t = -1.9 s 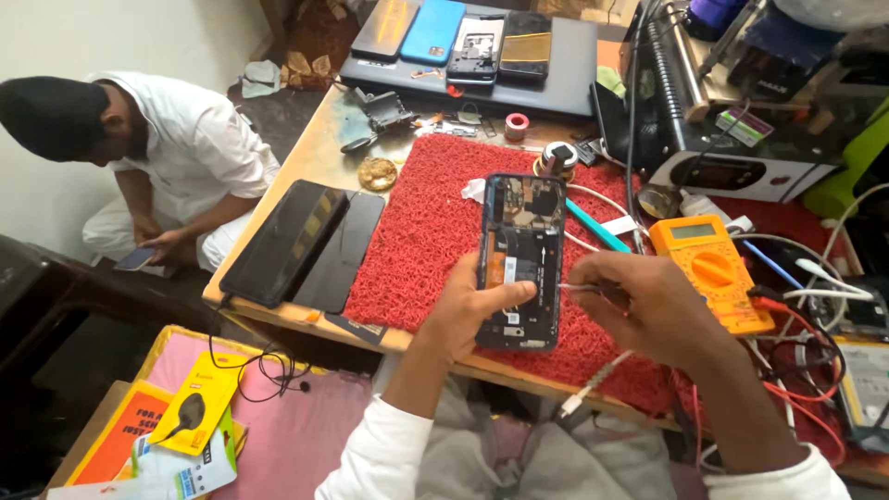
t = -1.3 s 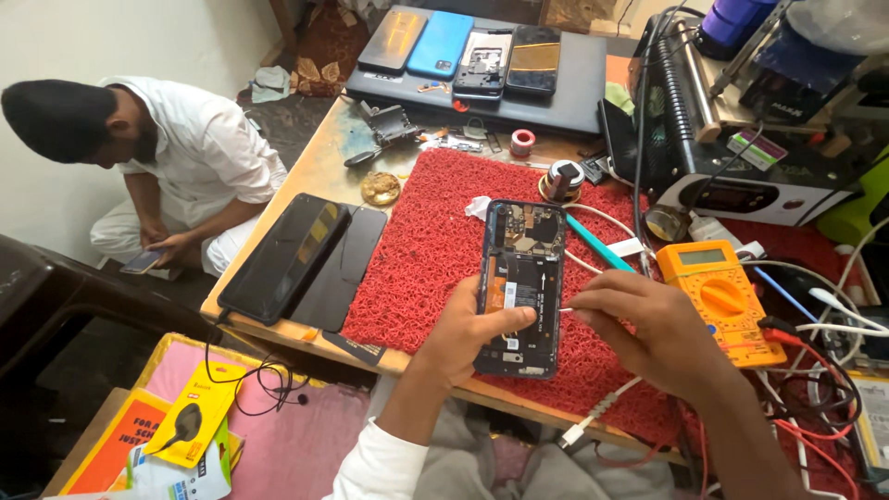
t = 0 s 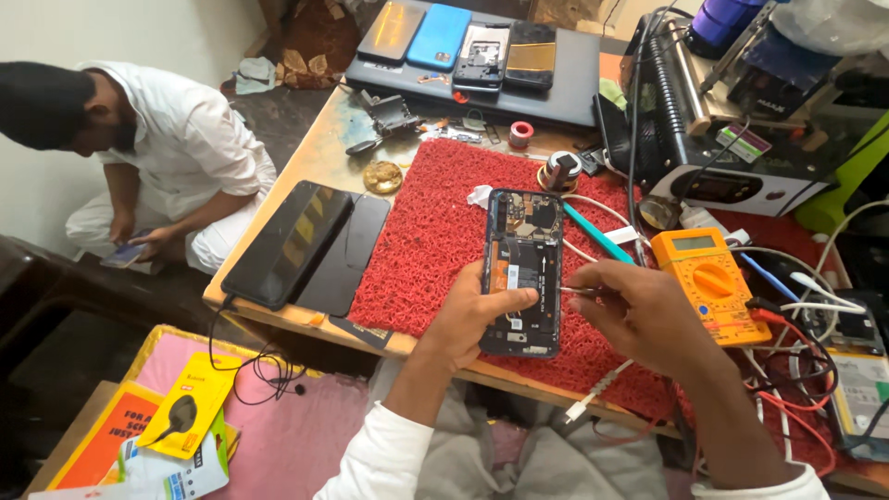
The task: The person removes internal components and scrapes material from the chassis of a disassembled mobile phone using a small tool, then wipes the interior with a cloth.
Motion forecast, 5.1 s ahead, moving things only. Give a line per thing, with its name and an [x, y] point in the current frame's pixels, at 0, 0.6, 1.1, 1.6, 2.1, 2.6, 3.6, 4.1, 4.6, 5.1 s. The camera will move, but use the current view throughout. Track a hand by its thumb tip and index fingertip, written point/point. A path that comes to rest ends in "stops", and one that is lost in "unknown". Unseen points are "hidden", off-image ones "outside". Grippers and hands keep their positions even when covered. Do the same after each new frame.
opened phone with exposed battery and circuit board: [522, 272] [524, 276] [523, 278] [527, 277] [527, 277] [526, 277] [530, 277] [542, 290] [547, 295] [547, 295]
left hand: [533, 295]/[534, 275] [534, 300]/[536, 278] [534, 299]/[536, 277] [537, 299]/[539, 277] [535, 298]/[539, 277] [533, 297]/[535, 274] [537, 293]/[536, 266] [538, 279]/[517, 248] [563, 305]/[540, 281] [548, 416]/[562, 413]
right hand: [576, 305]/[576, 286] [581, 301]/[576, 288] [576, 299]/[573, 288] [580, 307]/[581, 291] [581, 302]/[580, 287] [578, 296]/[575, 281] [593, 308]/[589, 296] [616, 397]/[611, 383] [592, 409]/[580, 397] [561, 411]/[543, 394]

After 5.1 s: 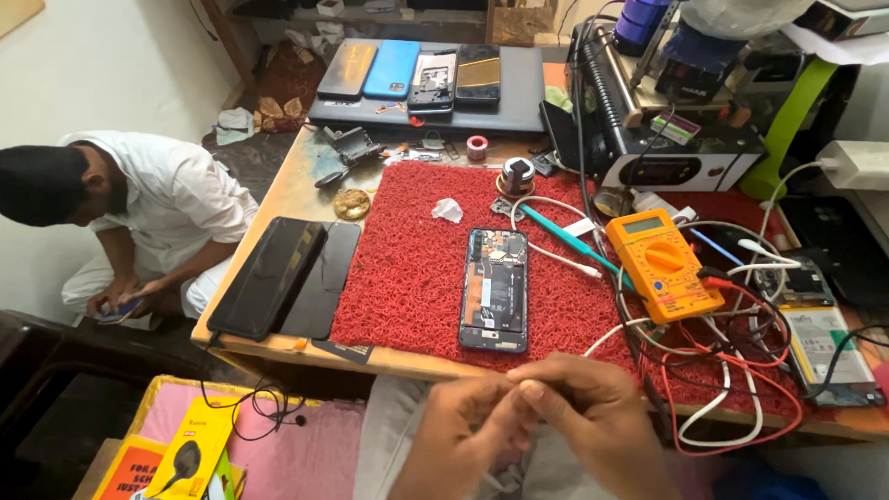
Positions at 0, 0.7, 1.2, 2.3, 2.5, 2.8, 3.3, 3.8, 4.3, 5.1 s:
metal tweezers: hidden [532, 356] [570, 321] [561, 362] [572, 391] [580, 382] [583, 377] [585, 373] [589, 367] [594, 358]
small white cloth: [446, 210] [446, 210] [471, 210] [547, 347] [343, 264] [538, 340] [551, 378] [536, 349] [575, 386] [557, 380]
left hand: [519, 401]/[533, 398] [441, 214]/[440, 211] [474, 209]/[464, 205] [548, 331]/[551, 336] [322, 247]/[334, 246] [533, 334]/[544, 327] [552, 366]/[555, 363] [528, 353]/[538, 331] [564, 388]/[581, 358] [553, 375]/[556, 374]
right hand: [529, 395]/[512, 381] [541, 370]/[529, 354] [575, 332]/[553, 322] [569, 380]/[556, 381] [579, 409]/[568, 416] [596, 395]/[571, 389] [574, 401]/[556, 405] [597, 397]/[575, 391] [595, 424]/[584, 415] [582, 383]/[576, 379]

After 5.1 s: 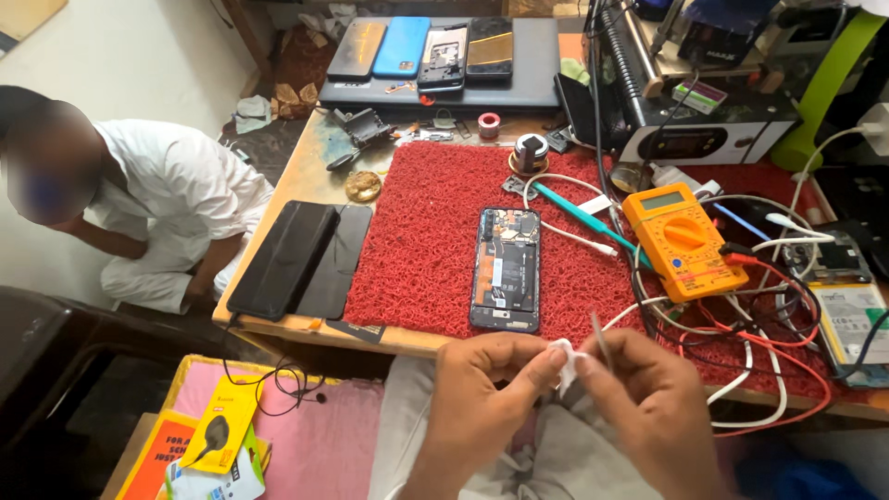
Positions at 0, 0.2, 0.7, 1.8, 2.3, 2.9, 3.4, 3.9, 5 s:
opened phone with exposed battery and circuit board: [507, 269] [507, 269] [507, 269] [507, 269] [507, 269] [507, 269] [523, 255] [522, 287] [473, 261]
metal tweezers: [601, 342] [615, 330] [584, 347] hidden [587, 378] [600, 358] [601, 342] [603, 348] [539, 263]
small white cloth: [563, 364] [583, 378] [549, 346] [563, 362] [425, 249] [450, 259] [450, 259] [450, 259] hidden
left hand: [555, 359]/[560, 357] [548, 367]/[560, 373] [523, 336]/[543, 333] [546, 366]/[547, 370] [420, 260]/[421, 239] [452, 220]/[443, 210] [554, 279]/[492, 210] [538, 239]/[502, 233] [500, 243]/[472, 215]
right hand: [588, 367]/[583, 363] [606, 356]/[597, 356] [584, 366]/[569, 351] [576, 409]/[551, 376] [595, 407]/[580, 395] [596, 379]/[595, 360] [588, 361]/[586, 339] [592, 367]/[591, 337] [543, 276]/[546, 253]

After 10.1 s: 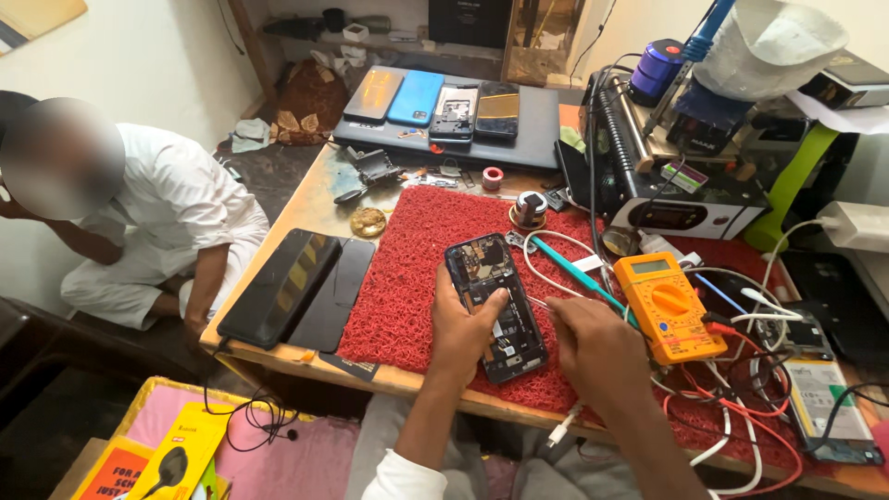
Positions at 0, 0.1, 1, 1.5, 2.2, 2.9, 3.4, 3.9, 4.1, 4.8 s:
opened phone with exposed battery and circuit board: [497, 308] [494, 309] [494, 312] [493, 314] [490, 317] [487, 318] [495, 317] [517, 322] stops
metal tweezers: [543, 304] [539, 301] [542, 310] [540, 310] [553, 314] [542, 309] [546, 319] [561, 346] [549, 349] [547, 358]
small white cloth: hidden hidden hidden hidden hidden hidden [447, 286] [458, 289] [463, 294] [525, 341]
left hand: [505, 294]/[479, 267] [504, 293]/[479, 264] [508, 299]/[486, 265] [507, 299]/[486, 266] [508, 300]/[489, 267] [508, 301]/[490, 265] [517, 301]/[496, 269] [459, 299]/[438, 282] [463, 289]/[450, 288] [513, 322]/[517, 319]
right hand: [552, 318]/[551, 303] [552, 316]/[549, 302] [555, 317]/[552, 305] [552, 320]/[547, 309] [554, 324]/[552, 305] [552, 319]/[550, 307] [549, 334]/[541, 318] [567, 348]/[552, 342] [554, 357]/[544, 351] [555, 374]/[551, 365]

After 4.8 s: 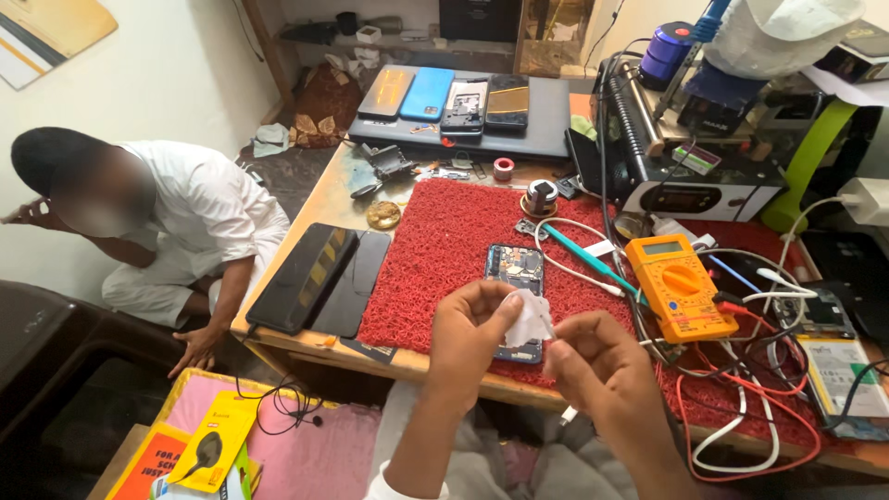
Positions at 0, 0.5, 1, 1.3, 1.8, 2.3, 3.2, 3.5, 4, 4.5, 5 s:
opened phone with exposed battery and circuit board: [515, 285] [515, 285] [515, 285] [515, 285] [515, 285] [515, 285] [519, 314] [501, 314] [479, 303] stops
metal tweezers: [551, 335] [564, 339] [550, 356] [542, 365] [583, 356] [590, 353] [573, 350] [578, 329] [547, 324] stops
small white cloth: [529, 318] [554, 336] [548, 343] [460, 296] [470, 267] [465, 263] [454, 257] stops
left hand: [518, 300]/[522, 298] [527, 323]/[549, 314] [542, 336]/[547, 336] [454, 291]/[463, 296] [460, 259]/[460, 231] [515, 273]/[493, 261] [505, 283]/[489, 261] [475, 296]/[460, 269] [472, 301]/[457, 275] [471, 301]/[455, 269] [502, 336]/[452, 251]
right hand: [559, 350]/[556, 341] [575, 353]/[569, 348] [556, 367]/[560, 362] [551, 382]/[558, 382] [577, 372]/[579, 362] [579, 362]/[586, 356] [555, 378]/[560, 324] [579, 354]/[579, 322] [548, 340]/[544, 320] [544, 338]/[542, 317] [542, 340]/[542, 329]

